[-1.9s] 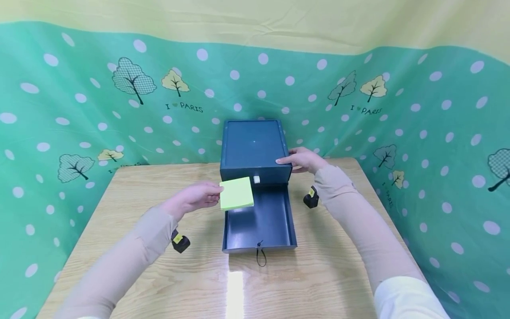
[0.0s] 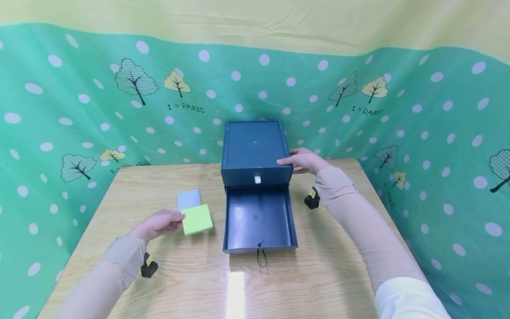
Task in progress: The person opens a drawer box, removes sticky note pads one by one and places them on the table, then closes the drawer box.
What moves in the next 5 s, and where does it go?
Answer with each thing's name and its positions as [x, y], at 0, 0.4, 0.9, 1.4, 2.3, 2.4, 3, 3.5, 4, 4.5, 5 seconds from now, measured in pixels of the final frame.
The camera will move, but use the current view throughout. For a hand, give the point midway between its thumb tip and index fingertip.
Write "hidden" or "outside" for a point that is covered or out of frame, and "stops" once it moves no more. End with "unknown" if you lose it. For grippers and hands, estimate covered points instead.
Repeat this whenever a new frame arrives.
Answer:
green sticky note pad: [197, 220] [193, 223] stops
left hand: [181, 220] [177, 224] [176, 226] [173, 227] stops

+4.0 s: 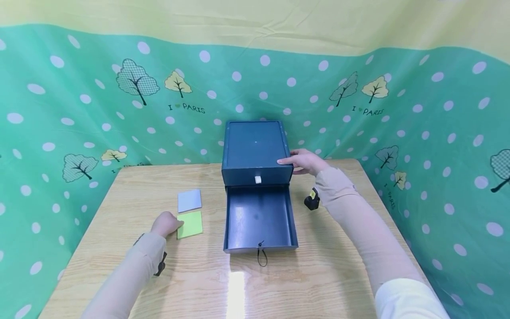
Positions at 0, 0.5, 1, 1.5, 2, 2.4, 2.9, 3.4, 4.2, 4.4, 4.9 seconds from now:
left hand: [173, 226] [172, 226] [172, 225] [174, 220] [186, 213] [198, 210] [204, 207] [209, 206] [215, 242] [219, 246] [220, 255]

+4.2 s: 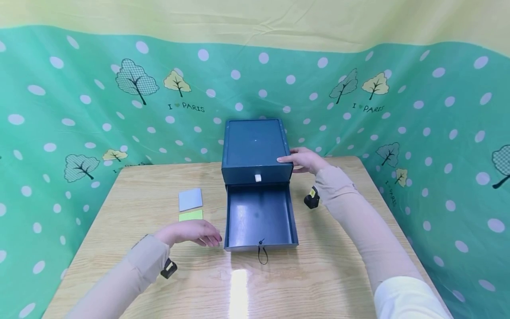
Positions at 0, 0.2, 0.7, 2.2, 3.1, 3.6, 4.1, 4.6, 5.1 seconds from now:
left hand: [215, 240] [219, 244] [221, 253] [258, 260] [263, 262] [265, 262] [266, 259] [267, 254] [266, 244]

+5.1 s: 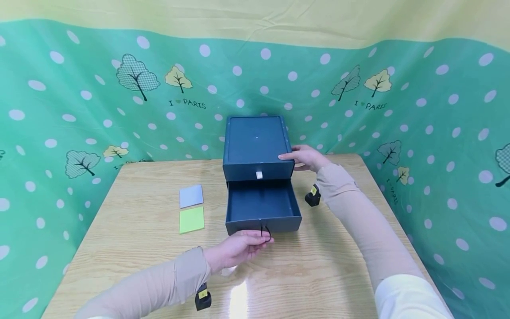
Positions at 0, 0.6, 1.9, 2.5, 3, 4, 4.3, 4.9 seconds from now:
dark blue drawer with black loop: [263, 209] [262, 205] [260, 200] [259, 197] [259, 194] [259, 190] stops
left hand: [267, 241] [265, 232] [262, 219] [260, 213] [260, 209] [259, 202] [259, 202] [259, 198]

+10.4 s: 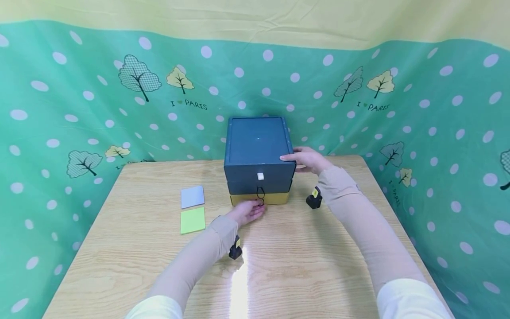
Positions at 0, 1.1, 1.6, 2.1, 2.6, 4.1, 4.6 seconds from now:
left hand: [258, 204] [259, 205] [259, 206] [259, 207] [260, 211] [259, 222] [260, 223]

